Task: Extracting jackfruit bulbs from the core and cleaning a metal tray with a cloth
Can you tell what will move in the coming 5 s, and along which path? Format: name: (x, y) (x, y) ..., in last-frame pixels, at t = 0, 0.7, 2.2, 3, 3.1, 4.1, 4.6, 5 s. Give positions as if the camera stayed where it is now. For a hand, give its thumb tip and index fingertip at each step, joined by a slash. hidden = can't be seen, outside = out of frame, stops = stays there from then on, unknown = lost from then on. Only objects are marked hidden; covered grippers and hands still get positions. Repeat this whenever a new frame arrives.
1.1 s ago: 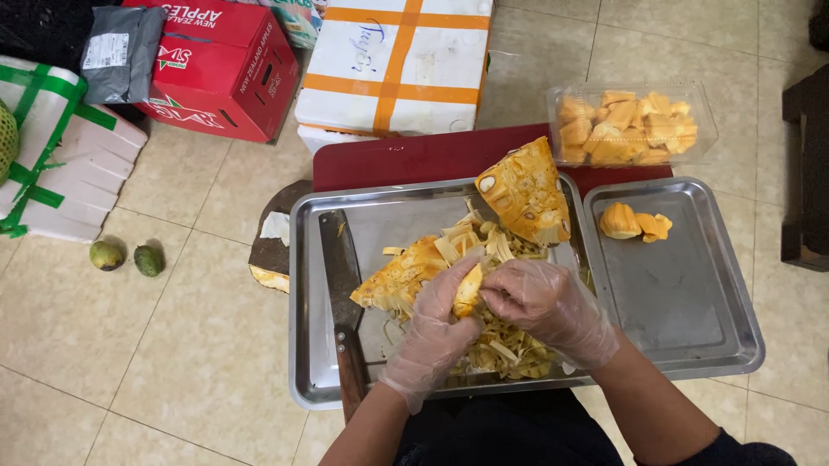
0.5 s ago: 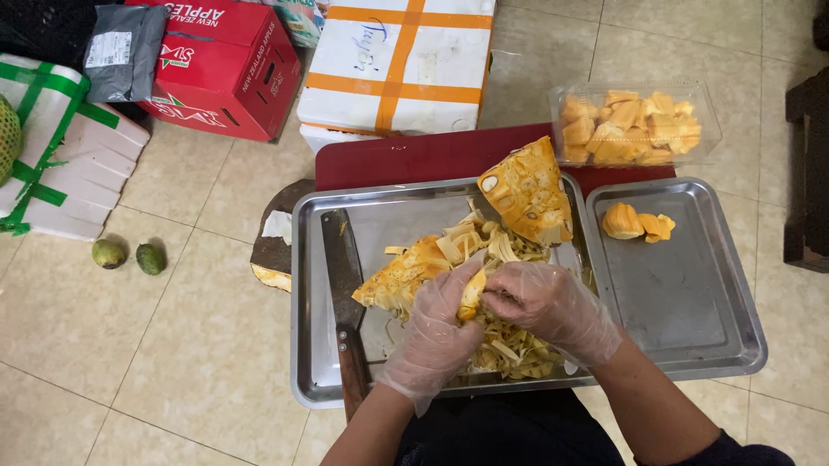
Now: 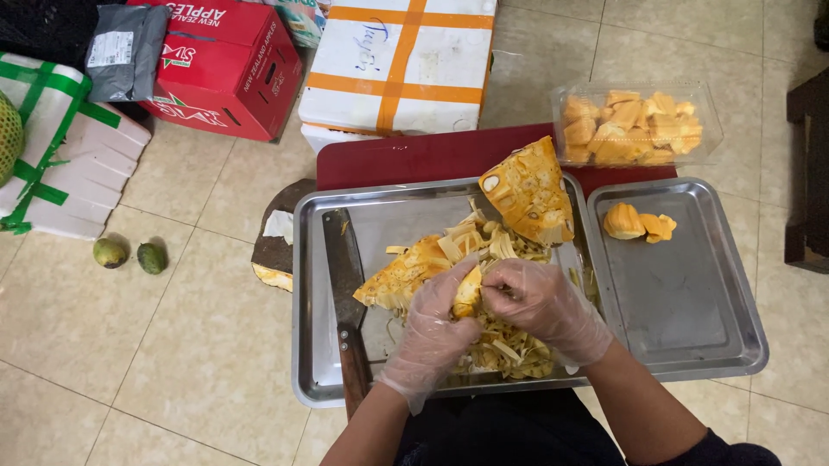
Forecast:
yellow jackfruit bulb: (468, 293) (470, 292) (457, 278) (461, 293) (461, 292) (462, 296) (457, 286) (464, 289)
left hand: (467, 323)/(474, 259) (468, 323)/(465, 259) (470, 297)/(454, 265) (463, 288)/(461, 273) (464, 287)/(460, 273) (461, 303)/(462, 277) (439, 286)/(445, 258) (451, 290)/(450, 271)
right hand: (492, 281)/(490, 292) (491, 281)/(492, 289) (483, 286)/(472, 267) (504, 276)/(487, 272) (506, 278)/(489, 266) (490, 285)/(496, 278) (502, 284)/(505, 283) (471, 295)/(474, 294)

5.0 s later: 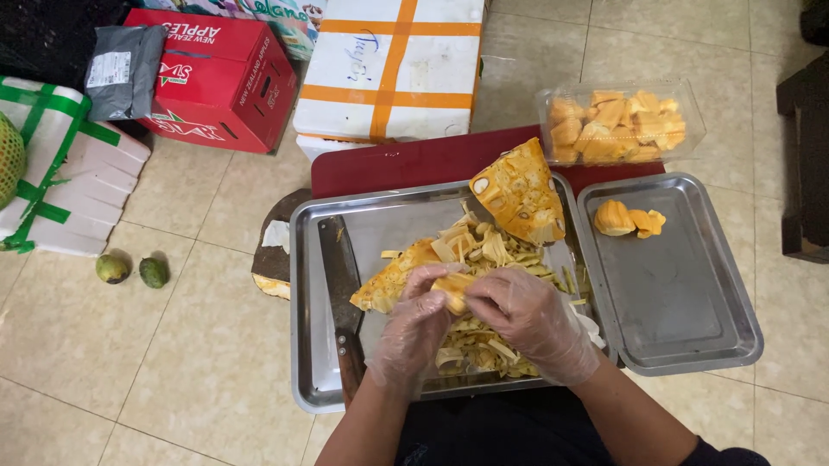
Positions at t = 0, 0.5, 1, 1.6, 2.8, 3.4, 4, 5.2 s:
yellow jackfruit bulb: (455, 291) (453, 291) (454, 292) (437, 287) (442, 305) (450, 306) (450, 296) (460, 302)
left hand: (442, 293)/(441, 275) (450, 304)/(448, 278) (450, 306)/(447, 280) (408, 282)/(424, 262) (429, 305)/(445, 280) (452, 304)/(457, 280) (464, 317)/(467, 274) (468, 326)/(478, 277)
right hand: (461, 297)/(464, 296) (473, 297)/(473, 295) (476, 299)/(475, 295) (484, 288)/(493, 291) (464, 313)/(467, 305) (490, 298)/(486, 297) (477, 296)/(483, 297) (491, 283)/(489, 294)

